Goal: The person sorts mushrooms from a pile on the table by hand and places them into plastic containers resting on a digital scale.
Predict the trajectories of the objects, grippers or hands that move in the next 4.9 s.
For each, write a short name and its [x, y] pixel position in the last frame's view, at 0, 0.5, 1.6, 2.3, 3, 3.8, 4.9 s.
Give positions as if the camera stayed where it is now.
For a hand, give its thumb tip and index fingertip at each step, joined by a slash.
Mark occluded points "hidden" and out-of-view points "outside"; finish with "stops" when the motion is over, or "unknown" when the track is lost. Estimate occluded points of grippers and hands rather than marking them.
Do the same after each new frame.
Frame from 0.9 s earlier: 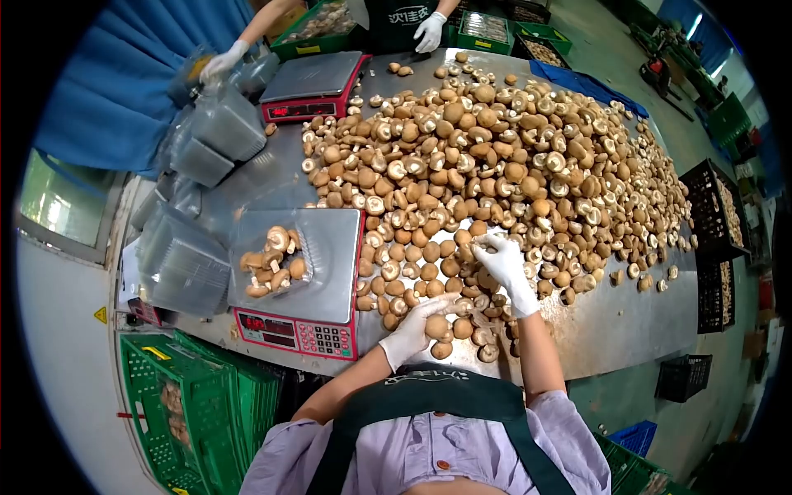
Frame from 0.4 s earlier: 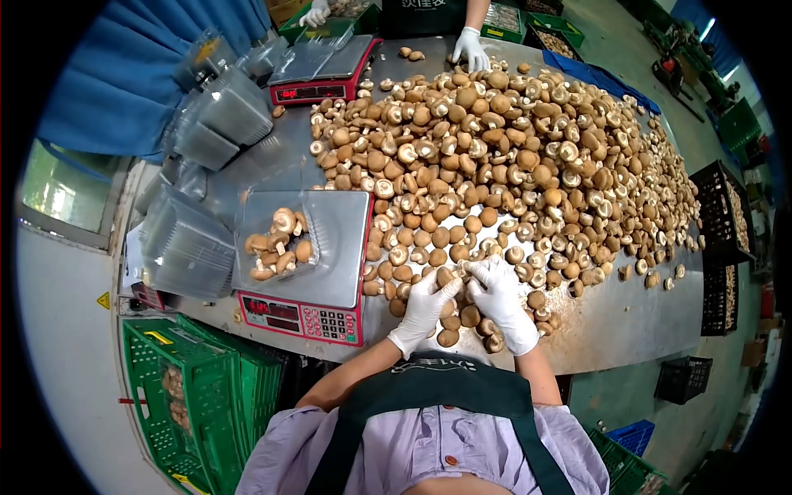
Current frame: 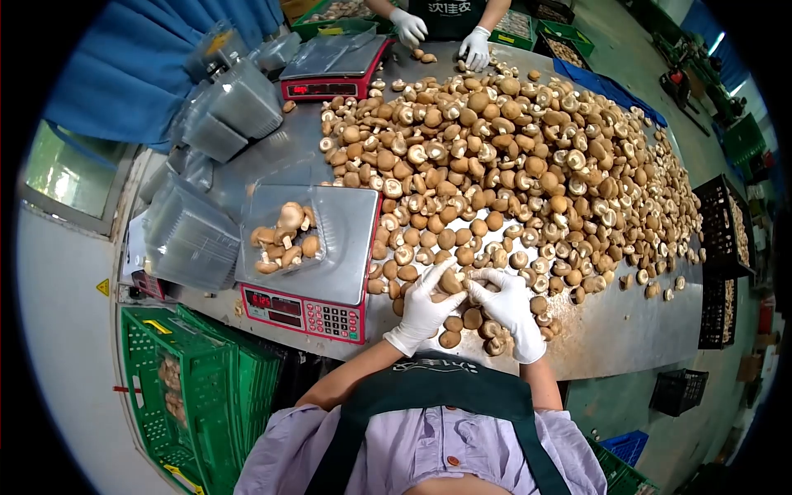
handful of brown mushrooms: [452, 281] [457, 287] [251, 235] [273, 250] [271, 245] [268, 241] [264, 249]
brown shiitake mushroom: hidden hidden hidden hidden hidden [402, 154] [386, 173]
left hand: [461, 293]/[452, 259] [451, 301]/[457, 271] [244, 224]/[237, 214] [285, 259]/[269, 231] [258, 242]/[252, 222] [243, 225]/[242, 223] [242, 249]/[233, 234]
right hand: [467, 285]/[472, 278] [464, 286]/[465, 289] [487, 279]/[479, 280] [451, 276]/[460, 254] [424, 195]/[432, 180] [383, 161]/[388, 148] [354, 151]/[352, 153]

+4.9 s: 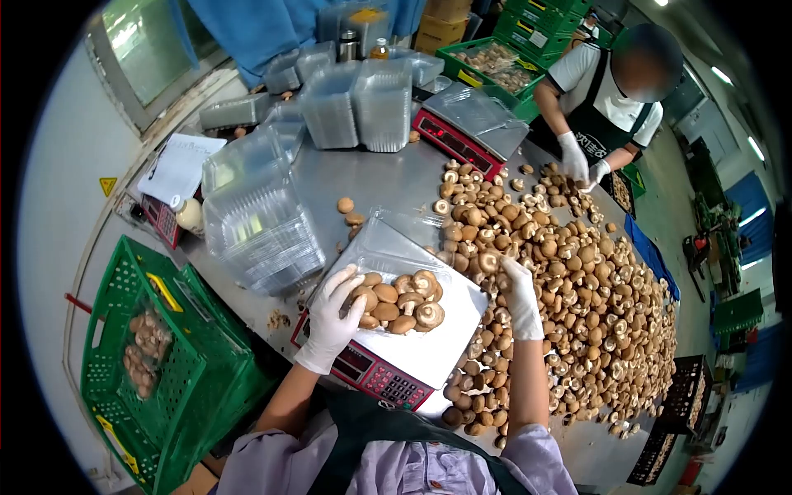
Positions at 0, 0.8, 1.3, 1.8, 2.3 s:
brown shiitake mushroom: [502, 281] [509, 305] [489, 306] [432, 316] [432, 315]
left hand: [361, 298]/[359, 278] [309, 289]/[306, 273] [318, 276]/[321, 260] [342, 267]/[342, 248] [368, 217]/[368, 211]
right hand: [502, 257]/[493, 254] [522, 278]/[503, 275] [475, 312]/[484, 289] [434, 318]/[459, 282] [487, 328]/[495, 310]

